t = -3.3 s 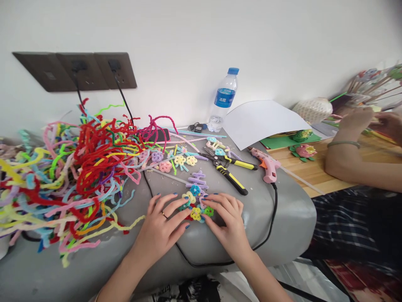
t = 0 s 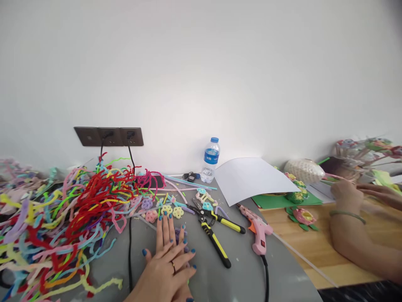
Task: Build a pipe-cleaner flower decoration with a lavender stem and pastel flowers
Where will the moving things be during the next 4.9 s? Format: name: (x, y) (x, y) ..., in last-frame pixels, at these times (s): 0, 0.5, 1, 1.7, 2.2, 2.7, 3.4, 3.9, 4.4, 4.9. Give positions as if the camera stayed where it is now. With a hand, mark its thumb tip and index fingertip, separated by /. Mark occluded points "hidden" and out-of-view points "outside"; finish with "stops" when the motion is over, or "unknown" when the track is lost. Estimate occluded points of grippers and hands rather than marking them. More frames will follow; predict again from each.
left hand: (188, 289)/(197, 272) (216, 258)/(215, 248) outside/(209, 285) (194, 301)/(196, 300) (190, 292)/outside (190, 293)/outside stops

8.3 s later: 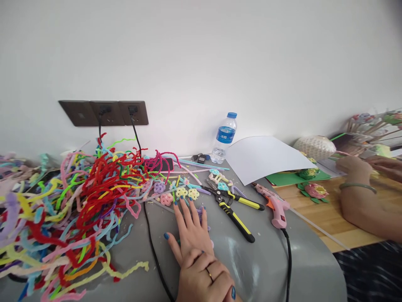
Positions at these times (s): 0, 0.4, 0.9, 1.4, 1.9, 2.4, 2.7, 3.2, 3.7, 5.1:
pastel pipe-cleaner flower decoration with lavender stem: hidden (201, 218) (203, 220) (198, 250) (197, 245) (197, 250) (196, 255) (212, 211) (212, 192) (216, 183)
left hand: (223, 274)/(228, 284) (220, 275)/(228, 285) (229, 283)/(237, 292) outside (172, 264)/(185, 267) (172, 264)/(186, 268) (168, 264)/(181, 269) (166, 266)/(179, 271) (166, 267)/(179, 272) (168, 268)/(180, 274)
right hand: (170, 232)/(171, 204) (167, 232)/(172, 203) (175, 228)/(174, 201) (224, 207)/(212, 193) (204, 213)/(199, 206) (214, 212)/(201, 213) (212, 214)/(205, 218) (223, 187)/(221, 194) (230, 157)/(231, 165) (226, 158)/(228, 162)

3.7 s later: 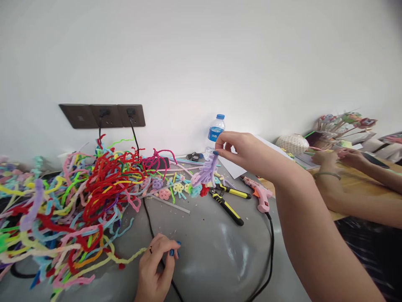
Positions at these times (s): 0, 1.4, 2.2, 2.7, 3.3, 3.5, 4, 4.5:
pastel pipe-cleaner flower decoration with lavender stem: (205, 179) (208, 171) (195, 201) (200, 192) (198, 214) (197, 215) (199, 211) (211, 202)
right hand: (219, 150)/(220, 157) (216, 151)/(217, 154) (199, 177)/(199, 174) (208, 172)/(209, 169) (204, 184)/(202, 180) (202, 206)/(197, 197) (207, 226)/(198, 203) (225, 205)/(215, 205)

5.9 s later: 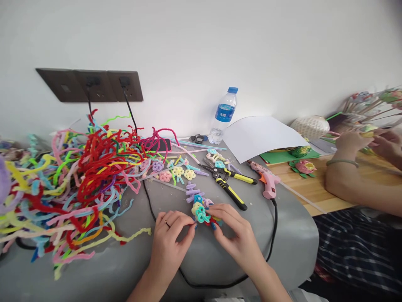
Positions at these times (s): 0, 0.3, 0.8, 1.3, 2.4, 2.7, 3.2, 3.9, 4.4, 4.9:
pastel pipe-cleaner flower decoration with lavender stem: (199, 207) (200, 206) (199, 206) (200, 211) (198, 212) (195, 214) (194, 214) (194, 214) (199, 220) (208, 221)
left hand: (191, 221)/(194, 227) (188, 221)/(193, 229) (188, 221)/(192, 229) (189, 222)/(193, 229) (189, 222)/(191, 230) (180, 225)/(182, 233) (176, 231)/(178, 240) (175, 231)/(177, 240) (185, 221)/(193, 202) (202, 213)/(203, 189)
right hand: (216, 222)/(205, 215) (218, 215)/(208, 211) (219, 213)/(207, 208) (206, 219)/(200, 210) (204, 223)/(198, 210) (205, 223)/(198, 222) (194, 219)/(191, 213) (193, 219)/(190, 206) (201, 225)/(196, 210) (220, 216)/(216, 196)

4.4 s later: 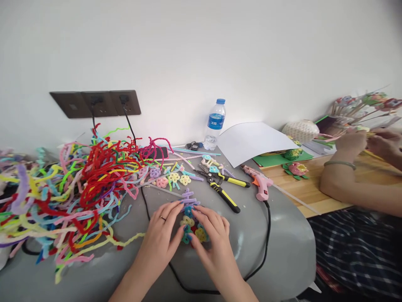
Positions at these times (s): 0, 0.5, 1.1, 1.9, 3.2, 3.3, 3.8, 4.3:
pastel pipe-cleaner flower decoration with lavender stem: (192, 222) (202, 224) (203, 223) (193, 222) (185, 214) (186, 214) (184, 218) (182, 218)
left hand: (179, 224)/(187, 206) (196, 216)/(197, 193) (198, 216)/(194, 190) (177, 211)/(180, 187) (174, 224)/(186, 208) (174, 227)/(187, 213) (168, 227)/(180, 223) (167, 229)/(179, 226)
right hand: (194, 228)/(189, 213) (213, 219)/(208, 199) (217, 219)/(212, 199) (198, 233)/(198, 206) (189, 227)/(187, 200) (196, 218)/(193, 195) (173, 187)/(161, 181) (173, 183)/(167, 186)

